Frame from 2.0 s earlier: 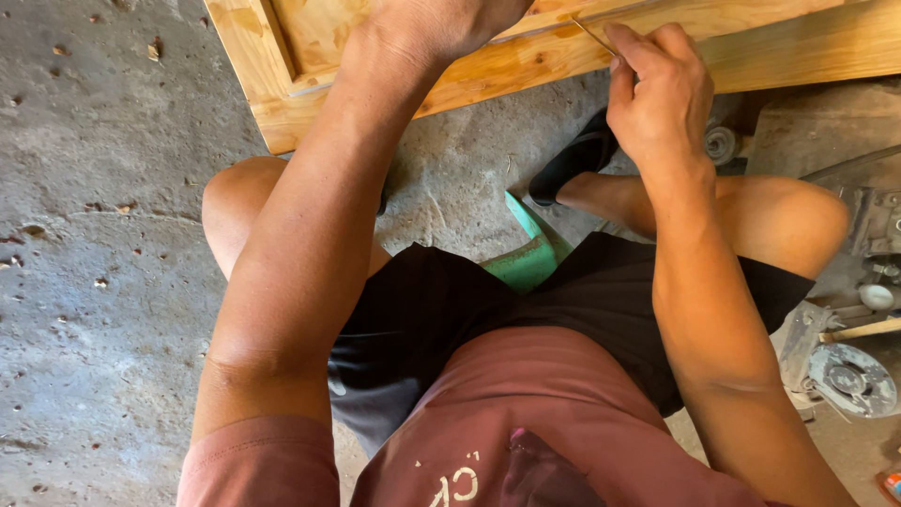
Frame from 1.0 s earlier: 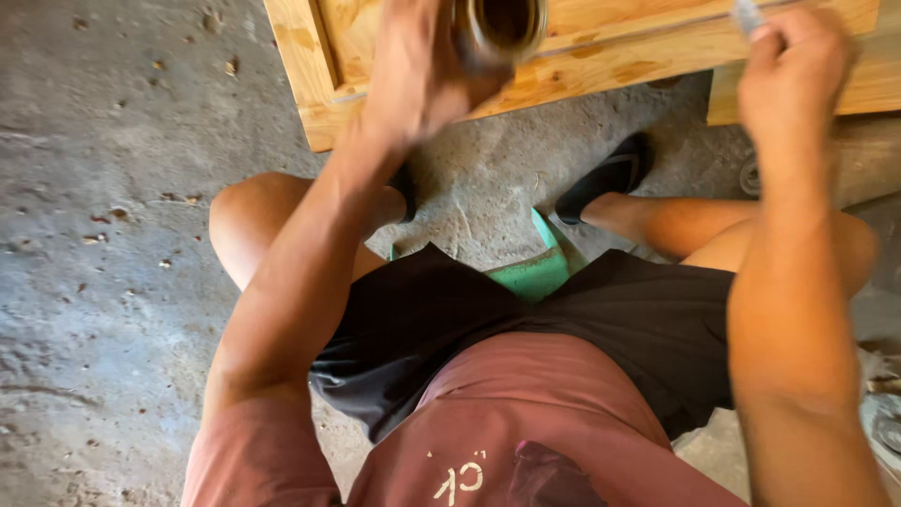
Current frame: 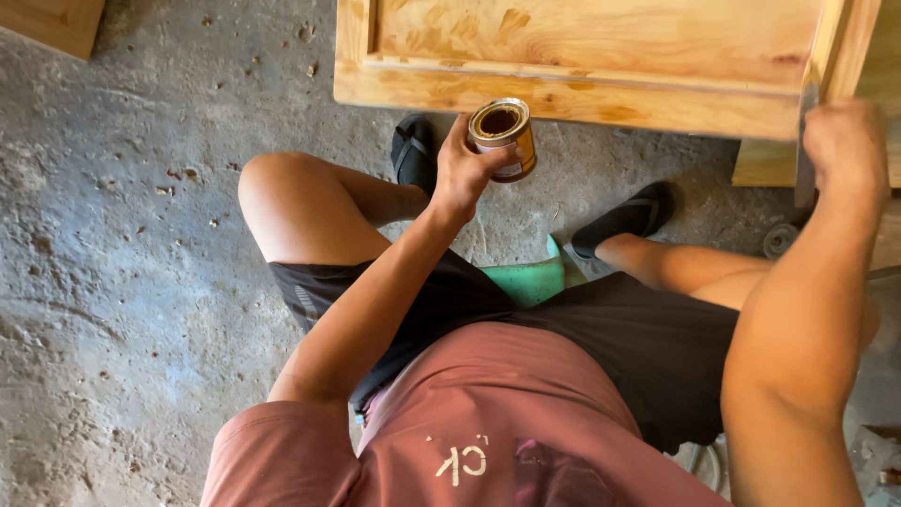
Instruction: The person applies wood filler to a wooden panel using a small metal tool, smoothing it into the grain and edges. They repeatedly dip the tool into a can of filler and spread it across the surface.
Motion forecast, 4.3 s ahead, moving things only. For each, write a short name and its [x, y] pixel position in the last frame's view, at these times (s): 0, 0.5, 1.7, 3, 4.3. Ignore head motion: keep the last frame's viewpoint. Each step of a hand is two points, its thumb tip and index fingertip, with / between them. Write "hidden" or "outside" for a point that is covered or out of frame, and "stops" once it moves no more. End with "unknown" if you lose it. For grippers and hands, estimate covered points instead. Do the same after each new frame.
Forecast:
wooden cabinet door panel: [598, 35] [608, 44] [518, 23] stops
small open can of wood filler: [503, 139] [456, 121] [417, 79] [601, 36] [627, 45]
narrow metal putty knife: [808, 120] [772, 168] [590, 96] hidden [726, 214]
left hand: [515, 153]/[496, 119] [478, 131]/[449, 91] [443, 112]/[393, 58] [605, 72]/[585, 4] [630, 80]/[611, 11]
right hand: [817, 121]/[810, 130] [773, 153]/[763, 164] [599, 108]/[593, 105] [838, 117]/[845, 119] [720, 249]/[735, 232]

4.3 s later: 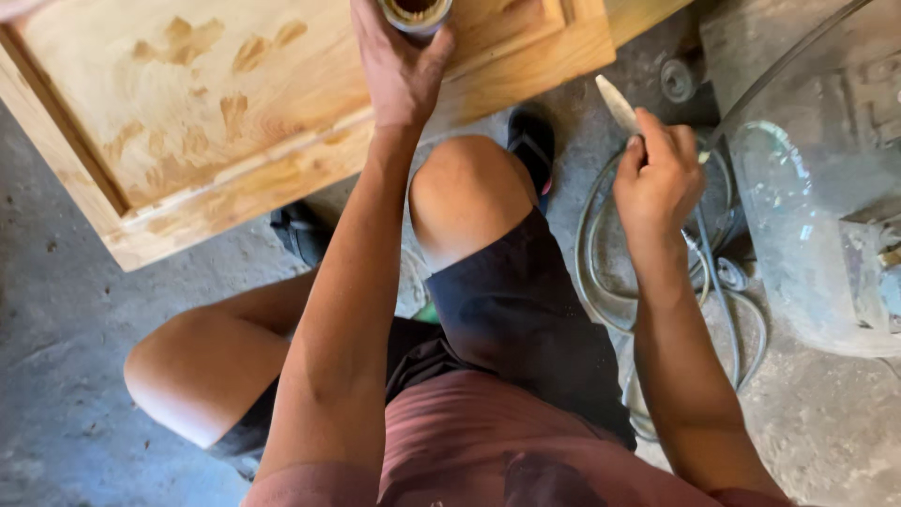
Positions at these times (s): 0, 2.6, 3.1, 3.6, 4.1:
small open can of wood filler: [415, 14] outside stops
narrow metal putty knife: [622, 113] outside [706, 29] [622, 118] [664, 27]
thin wood scrap with a blob of filler: hidden outside outside [327, 39] [318, 167]
left hand: [447, 37]/outside [692, 19]/outside [398, 62]/[377, 34] [365, 117]/[337, 78] [298, 222]/[292, 191]
right hand: [635, 151]/[640, 127] outside [690, 53]/[691, 40] [618, 153]/[617, 125] [705, 73]/[697, 59]

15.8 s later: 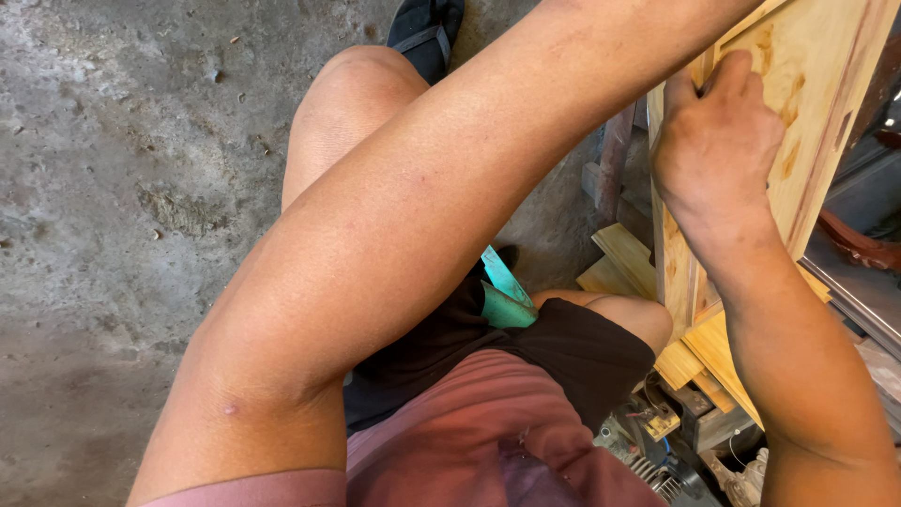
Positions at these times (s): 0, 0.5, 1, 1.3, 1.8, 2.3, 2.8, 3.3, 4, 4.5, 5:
narrow metal putty knife: hidden hidden [780, 273] [823, 385] [659, 376] [640, 358] [712, 379] [700, 394] [730, 444] hidden hidden
thin wood scrap with a blob of filler: hidden hidden hidden [852, 303] [691, 310] [704, 294] [657, 333] [768, 385] [738, 413] hidden hidden
right hand: [683, 114]/[681, 80] [752, 97]/[740, 55] [769, 305]/[794, 283] [796, 393]/[830, 392] [658, 378]/[674, 374] [643, 362]/[648, 354] [678, 385]/[723, 395] [698, 407]/[670, 377] [740, 424]/[731, 424] unknown

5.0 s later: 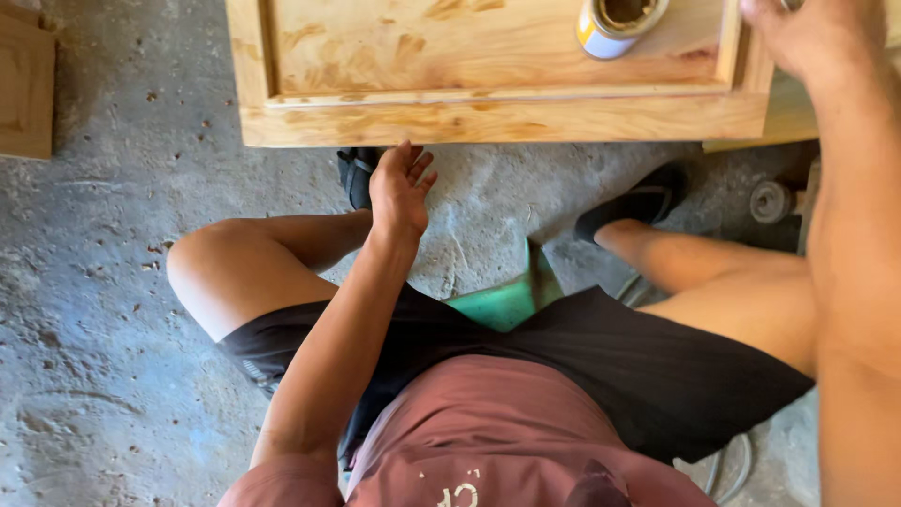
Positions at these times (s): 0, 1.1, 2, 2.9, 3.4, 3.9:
small open can of wood filler: [619, 23] [619, 23] [477, 177] [301, 139] [156, 107] [114, 85]
narrow metal putty knife: hidden hidden [555, 192] [502, 152] [486, 142] [331, 65]
left hand: [401, 143]/[409, 138] [376, 206]/[361, 173] [492, 201]/[463, 145] unknown

